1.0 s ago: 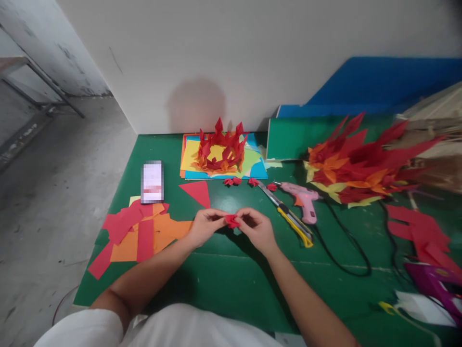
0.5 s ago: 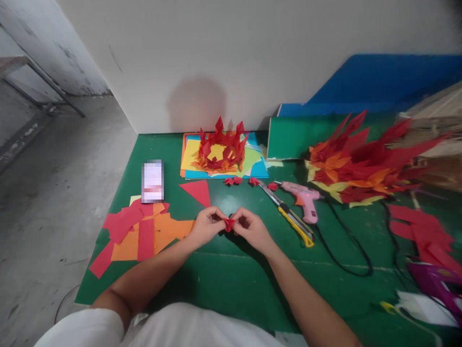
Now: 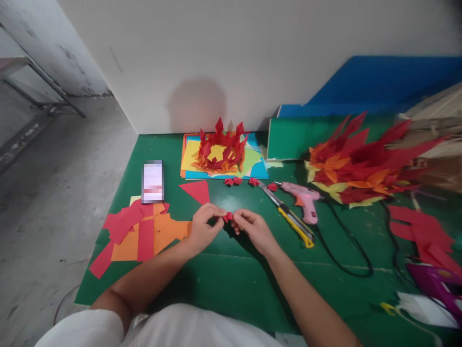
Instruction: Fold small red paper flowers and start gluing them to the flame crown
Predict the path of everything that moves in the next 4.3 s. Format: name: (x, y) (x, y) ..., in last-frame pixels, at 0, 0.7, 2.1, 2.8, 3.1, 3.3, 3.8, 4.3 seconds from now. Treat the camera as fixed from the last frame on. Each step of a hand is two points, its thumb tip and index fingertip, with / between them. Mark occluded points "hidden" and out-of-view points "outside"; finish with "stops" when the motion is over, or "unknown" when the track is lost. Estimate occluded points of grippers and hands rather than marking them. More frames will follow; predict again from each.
left hand: (222, 217)/(226, 218) (223, 219)/(231, 218) (232, 218)/(234, 211) (231, 216)/(233, 212) (231, 214)/(235, 221) (232, 215)/(236, 221) (230, 215)/(232, 211) (227, 212)/(231, 210)
right hand: (233, 215)/(233, 221) (231, 218)/(236, 222) (237, 212)/(237, 217) (236, 217)/(237, 222) (232, 225)/(229, 228) (231, 228)/(228, 231) (236, 215)/(235, 217) (235, 217)/(234, 218)

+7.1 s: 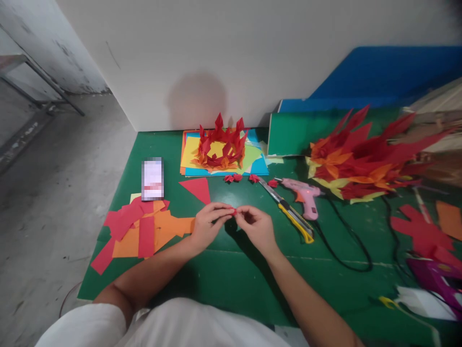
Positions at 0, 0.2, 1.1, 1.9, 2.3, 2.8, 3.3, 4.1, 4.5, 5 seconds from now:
small red paper flower: (234, 212) (232, 213) (229, 220) (231, 213) (235, 209) (244, 187) stops
folded red paper sheet: (199, 189) (199, 189) (199, 189) (199, 189) (199, 189) (199, 190) (204, 199) (228, 202) (226, 204) (224, 209)
left hand: (230, 216)/(236, 212) (229, 214)/(234, 210) (230, 209)/(231, 222) (227, 206)/(233, 210) (222, 204)/(226, 204) (200, 200)/(196, 175) (203, 196)/(209, 196) (216, 204)/(216, 207) (220, 206)/(218, 192) (232, 218)/(231, 204)
right hand: (234, 213)/(234, 215) (236, 214)/(235, 218) (233, 220)/(231, 225) (234, 215)/(235, 202) (234, 212)/(233, 207) (241, 206)/(249, 191) (235, 211)/(232, 200) (237, 212)/(227, 209) (239, 216)/(226, 213) (233, 215)/(231, 217)

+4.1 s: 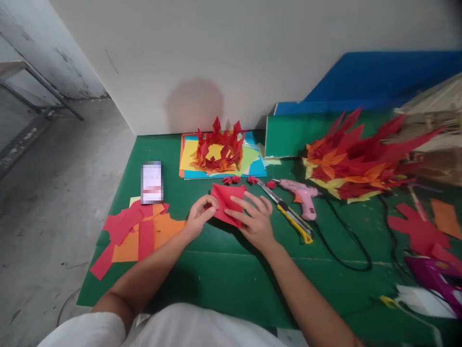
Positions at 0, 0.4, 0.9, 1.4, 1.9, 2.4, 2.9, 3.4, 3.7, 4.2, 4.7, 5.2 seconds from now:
folded red paper sheet: (227, 204) (225, 207) (223, 211) (225, 215) (227, 216) (226, 207) (230, 209) (231, 211) (231, 211) (231, 210) (222, 215) (229, 218)
left hand: (215, 206)/(215, 210) (220, 208)/(217, 194) (231, 220)/(230, 206) (223, 207)/(225, 204) (234, 224)/(233, 216) (224, 208)/(212, 192) (226, 209)/(220, 207) (227, 211)/(222, 203) (226, 209)/(222, 206) (225, 207)/(219, 210) (214, 204)/(211, 210) (216, 213)/(217, 213)
right hand: (236, 214)/(226, 211) (238, 218)/(225, 215) (232, 217)/(230, 219) (233, 228)/(226, 228) (230, 216)/(231, 218) (234, 215)/(238, 200) (232, 211)/(237, 217) (230, 213)/(229, 210) (230, 212)/(228, 210) (230, 212)/(229, 213) (219, 220)/(223, 225) (218, 223)/(224, 238)

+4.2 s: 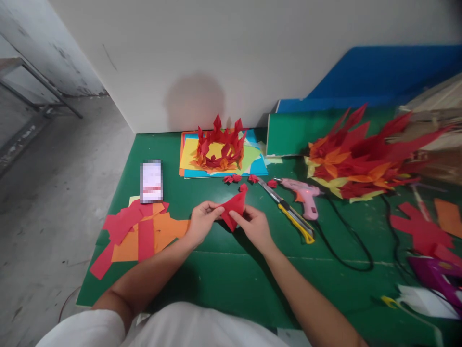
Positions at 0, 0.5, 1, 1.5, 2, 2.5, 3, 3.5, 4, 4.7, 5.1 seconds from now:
folded red paper sheet: (232, 209) (222, 214) (229, 218) (227, 215) (227, 219) (228, 211) (249, 194) (234, 201) (233, 205) (231, 206) (237, 213)
left hand: (226, 206)/(220, 209) (214, 204)/(211, 209) (216, 212)/(217, 212) (214, 205)/(214, 207) (220, 211)/(221, 212) (228, 215)/(221, 203) (203, 194)/(196, 194) (224, 210)/(219, 203) (229, 219)/(223, 205) (230, 223)/(219, 200) (225, 214)/(227, 203)
right hand: (230, 212)/(230, 212) (219, 219)/(224, 224) (218, 222)/(224, 237) (256, 202)/(257, 224) (230, 216)/(230, 215) (239, 209)/(239, 213) (261, 197)/(261, 198) (246, 203)/(244, 193) (246, 203)/(247, 199) (249, 203)/(249, 206) (250, 202)/(253, 201)

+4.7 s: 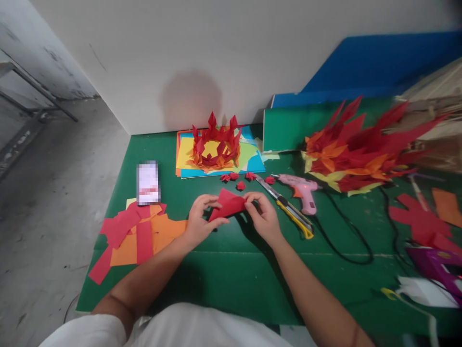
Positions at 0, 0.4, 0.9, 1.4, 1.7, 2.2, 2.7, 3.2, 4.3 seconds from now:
folded red paper sheet: (229, 204) (235, 211) (234, 209) (234, 212) (234, 213) (228, 210) (225, 216) (226, 216) (226, 221)
left hand: (229, 222)/(216, 199) (224, 212)/(224, 202) (225, 212)/(225, 205) (225, 212)/(227, 211) (226, 215)/(229, 215) (224, 212)/(226, 212) (226, 215)/(228, 215) (227, 218)/(228, 219) (227, 214)/(229, 213)
right hand: (247, 201)/(247, 204) (248, 199)/(251, 199) (240, 210)/(240, 207) (237, 213)/(237, 209) (234, 215)/(233, 210) (234, 210)/(231, 209) (232, 213)/(230, 215) stops

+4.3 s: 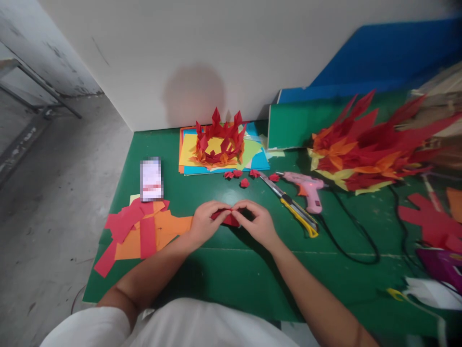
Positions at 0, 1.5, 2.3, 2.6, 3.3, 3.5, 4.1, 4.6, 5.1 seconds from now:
folded red paper sheet: (229, 218) (230, 209) (229, 212) (229, 217) (229, 211) (230, 211) (230, 207) (230, 210) (230, 211)
left hand: (230, 211)/(232, 210) (228, 206)/(222, 205) (230, 208)/(226, 209) (232, 212)/(227, 213) (226, 205)/(225, 199) (230, 211)/(232, 211) (232, 210)/(228, 205) stops
right hand: (234, 210)/(234, 212) (233, 210)/(234, 205) (234, 209)/(232, 208) (236, 209)/(235, 212) (235, 205)/(234, 206) (235, 205)/(235, 206) (232, 211)/(239, 196) (241, 203)/(240, 198) (241, 204)/(239, 199)

